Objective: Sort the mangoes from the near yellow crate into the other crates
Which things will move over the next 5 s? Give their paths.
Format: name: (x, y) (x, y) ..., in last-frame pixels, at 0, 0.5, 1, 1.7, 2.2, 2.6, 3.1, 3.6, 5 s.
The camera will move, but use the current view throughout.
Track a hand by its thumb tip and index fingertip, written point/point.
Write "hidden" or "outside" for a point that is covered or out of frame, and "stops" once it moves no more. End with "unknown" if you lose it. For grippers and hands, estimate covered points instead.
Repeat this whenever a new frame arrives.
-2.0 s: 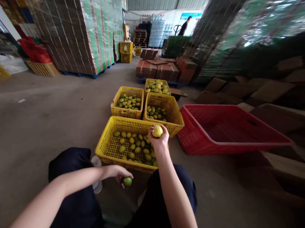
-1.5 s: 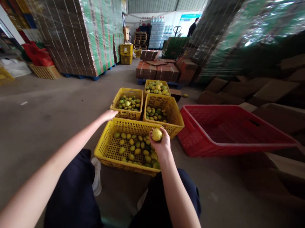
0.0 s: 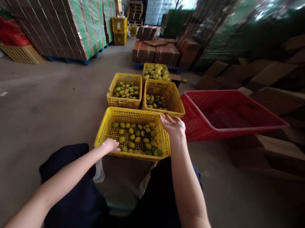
large green mango: hidden hidden hidden (160, 118) (171, 119) (170, 118) (151, 127) (133, 149) (145, 125)
small yellow mango: hidden hidden hidden hidden hidden hidden (136, 125) (116, 136) (134, 123)
left hand: (121, 150)/(118, 147) (137, 138)/(134, 139) unknown
right hand: (172, 117)/(168, 113) (186, 119)/(187, 114) (190, 118)/(190, 114) (161, 111)/(159, 111) (173, 112)/(171, 113) (171, 112)/(170, 113) (150, 121)/(151, 121) (135, 138)/(130, 139) (142, 128)/(145, 119)

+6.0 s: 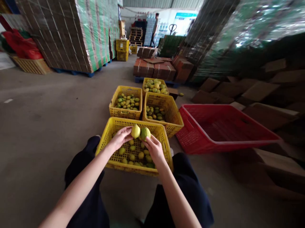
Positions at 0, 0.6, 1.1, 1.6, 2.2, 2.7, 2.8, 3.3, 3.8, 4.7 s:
left hand: (132, 129)/(134, 127) (134, 131)/(135, 129) (130, 130)/(133, 125) (135, 130)/(135, 129) (132, 131)/(132, 128) (137, 133)/(137, 131) (136, 132)/(137, 131) (138, 133)/(139, 131) (138, 137)/(136, 129) (134, 131)/(139, 136)

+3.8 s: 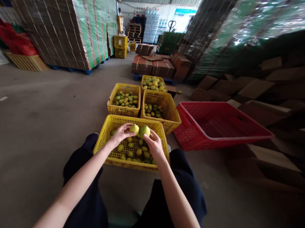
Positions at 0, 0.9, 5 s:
left hand: (136, 133)/(134, 126) (132, 128)/(137, 132) (131, 134)/(133, 133)
right hand: (144, 135)/(145, 130) (148, 131)/(144, 134) (137, 133)/(142, 133)

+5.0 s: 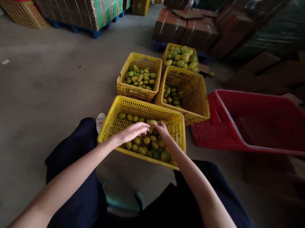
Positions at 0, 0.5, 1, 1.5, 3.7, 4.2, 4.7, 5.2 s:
yellow-green mango with a dark spot: (152, 123) (134, 127) (139, 124) (131, 125) (142, 126) (145, 135) (143, 127) (143, 123)
pale yellow mango: hidden hidden hidden (149, 130) (159, 134) (158, 141) (156, 132) (156, 130)
left hand: (146, 129)/(148, 128) (132, 120)/(136, 117) (136, 116)/(140, 115) (129, 118)/(134, 115) (139, 116)/(144, 121) (143, 123)/(151, 131) (139, 114)/(146, 119) (138, 114)/(144, 114)
right hand: (151, 123)/(155, 123) (153, 120)/(152, 117) (148, 144)/(151, 141) (147, 132)/(147, 127) (164, 123)/(158, 129) (167, 133)/(154, 135) (168, 123)/(157, 125) (160, 123)/(158, 126)

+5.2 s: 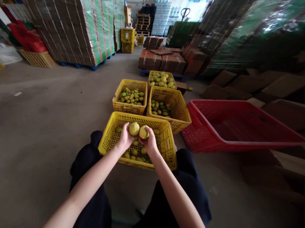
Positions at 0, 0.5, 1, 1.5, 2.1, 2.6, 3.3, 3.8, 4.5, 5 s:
yellow-green mango with a dark spot: (134, 129) (131, 128) (131, 129) (130, 131) (131, 133) (131, 131) (132, 135) (143, 129) (141, 129) (148, 132)
pale yellow mango: (143, 132) (147, 133) (146, 134) (146, 137) (146, 137) (144, 129) (135, 126) (127, 128) (130, 130) (129, 126)
left hand: (130, 122)/(134, 122) (129, 122)/(134, 122) (129, 123)/(136, 122) (130, 122)/(133, 122) (130, 122)/(131, 124) (129, 125)/(132, 119) (129, 124)/(137, 118) (124, 118)/(129, 121) (128, 120)/(131, 123) (127, 119)/(132, 117)
right hand: (145, 126)/(145, 129) (150, 125)/(145, 127) (150, 125)/(145, 127) (149, 126)/(143, 130) (150, 126)/(143, 130) (144, 128)/(146, 121) (126, 141)/(132, 127) (138, 134)/(145, 122) (137, 134)/(142, 123) (149, 126)/(148, 126)

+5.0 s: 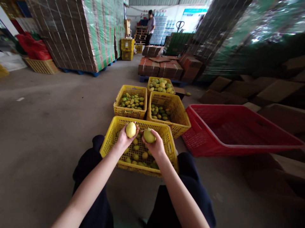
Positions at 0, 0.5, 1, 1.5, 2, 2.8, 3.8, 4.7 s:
left hand: (129, 124)/(133, 121) (129, 124)/(134, 120) (129, 125)/(135, 125) (129, 127)/(135, 126) (132, 123)/(137, 126) (134, 123)/(138, 127) (139, 137)/(131, 119) (130, 143)/(128, 127)
right hand: (150, 130)/(149, 130) (151, 132)/(146, 131) (152, 131)/(150, 134) (151, 135)/(149, 135) (150, 132)/(147, 133) (146, 130)/(145, 130) (141, 137)/(153, 129) (138, 140)/(148, 130)

